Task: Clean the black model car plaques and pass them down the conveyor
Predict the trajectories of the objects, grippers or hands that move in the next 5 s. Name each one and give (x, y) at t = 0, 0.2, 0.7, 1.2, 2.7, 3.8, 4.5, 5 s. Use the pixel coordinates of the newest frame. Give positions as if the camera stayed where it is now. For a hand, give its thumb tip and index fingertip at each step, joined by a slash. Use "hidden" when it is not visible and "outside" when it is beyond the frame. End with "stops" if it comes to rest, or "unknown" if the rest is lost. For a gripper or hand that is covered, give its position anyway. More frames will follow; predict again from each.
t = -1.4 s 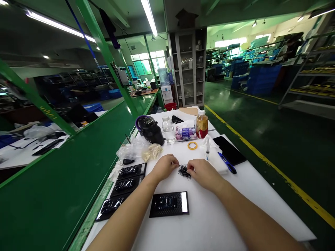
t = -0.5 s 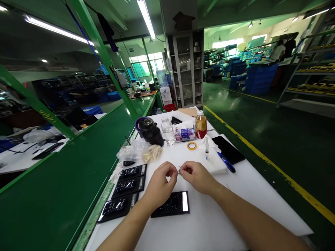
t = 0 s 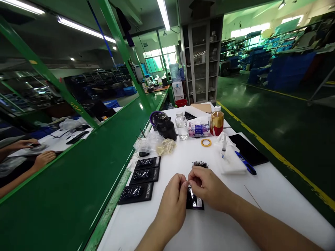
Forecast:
black model car plaque: (136, 193) (136, 193) (136, 193) (136, 193) (129, 223) (124, 229) (126, 224) (126, 221)
tiny black part: (188, 183) (188, 184) (188, 189) (118, 235) hidden hidden hidden hidden
left hand: (186, 179)/(187, 188) (186, 181)/(187, 192) (183, 193)/(188, 195) (111, 240)/(115, 239) (126, 224)/(128, 227) (120, 234)/(120, 210) (126, 219)/(121, 205) (127, 214)/(123, 201)
right hand: (191, 184)/(193, 187) (189, 184)/(192, 189) (188, 190)/(191, 194) (158, 202)/(148, 193) (133, 245)/(133, 223) (142, 241)/(127, 231) (136, 246)/(129, 224) (135, 245)/(132, 222)

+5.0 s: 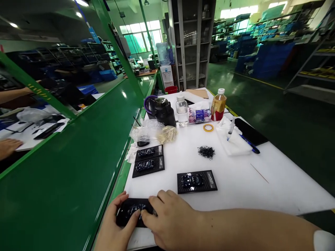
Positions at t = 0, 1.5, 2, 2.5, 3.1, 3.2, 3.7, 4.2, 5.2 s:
black model car plaque: (135, 213) (133, 219) (66, 242) outside outside outside hidden hidden hidden
tiny black part: hidden hidden hidden hidden hidden hidden (197, 140) (184, 140) (185, 144)
right hand: (152, 235)/(145, 213) (154, 237)/(149, 220) (201, 141)/(202, 144) (201, 146)/(199, 147) (198, 148)/(198, 149) (199, 147)/(197, 146) (200, 140)/(198, 143) (186, 141)/(183, 141) (188, 144)/(187, 147)

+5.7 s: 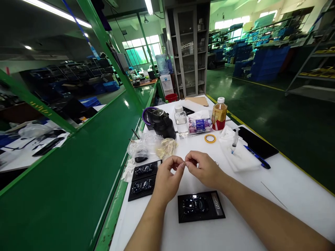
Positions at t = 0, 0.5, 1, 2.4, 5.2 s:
tiny black part: (185, 163) (185, 163) (184, 161) (181, 158) hidden
left hand: (184, 162)/(183, 166) (185, 162)/(183, 170) (184, 160)/(181, 166) (182, 156)/(178, 157) (180, 161)/(179, 164)
right hand: (187, 164)/(189, 167) (188, 164)/(190, 168) (186, 161)/(187, 162) (262, 147)/(257, 136) (250, 131)/(250, 130)

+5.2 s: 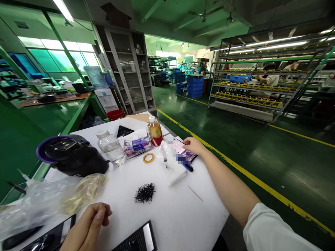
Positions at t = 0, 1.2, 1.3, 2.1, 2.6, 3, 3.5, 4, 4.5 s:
left hand: (103, 211)/(105, 214) (106, 211)/(108, 214) (106, 211)/(107, 214) (109, 215)/(106, 230) (110, 216)/(106, 232) (112, 214)/(106, 232) (109, 213)/(106, 226) (109, 212)/(108, 222) (113, 211)/(110, 221)
right hand: (182, 144)/(183, 144) (190, 151)/(183, 143) (191, 151)/(184, 144) (188, 152)/(183, 142) (189, 151)/(183, 143) (186, 153)/(182, 143) (181, 154)/(180, 142) (183, 142)/(183, 141) unknown

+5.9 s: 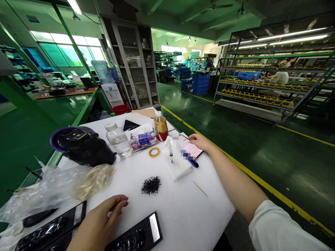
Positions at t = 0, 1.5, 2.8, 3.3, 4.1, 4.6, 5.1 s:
black model car plaque: (136, 236) (136, 236) (136, 236) (136, 236) (136, 236) (136, 236) outside
tiny black part: hidden (117, 207) (125, 204) (127, 201) (125, 202) (126, 207) outside
left hand: (123, 202)/(125, 201) (115, 201)/(111, 218) (121, 199)/(124, 206) (123, 204)/(128, 202) (120, 205)/(125, 204) (120, 208)/(124, 211) outside
right hand: (187, 139)/(188, 139) (199, 127)/(195, 127) (124, 207)/(125, 212) (127, 203)/(131, 207) (126, 202)/(129, 206) (127, 205)/(129, 208) outside/(147, 240)

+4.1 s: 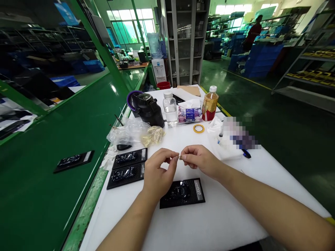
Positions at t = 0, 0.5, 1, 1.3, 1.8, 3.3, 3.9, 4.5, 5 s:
black model car plaque: (182, 193) (182, 193) (179, 197) (167, 206) (175, 177) stops
black model car plaque: (126, 175) (126, 175) (126, 175) (126, 175) (126, 175) (113, 225) (108, 225) stops
tiny black part: (180, 156) (181, 160) (144, 222) outside (118, 246) hidden hidden hidden hidden
left hand: (176, 157)/(180, 158) (177, 159)/(179, 162) (136, 227)/(141, 223) outside outside (99, 232)/(104, 233) (99, 225)/(93, 211) (102, 221)/(97, 206) (94, 220)/(94, 205)
right hand: (181, 157)/(182, 161) (182, 159)/(182, 162) (207, 208)/(191, 191) (196, 206)/(179, 188) (156, 195)/(149, 179) (121, 248)/(108, 229) (119, 249)/(107, 231) (122, 248)/(111, 229) (121, 246)/(108, 230)

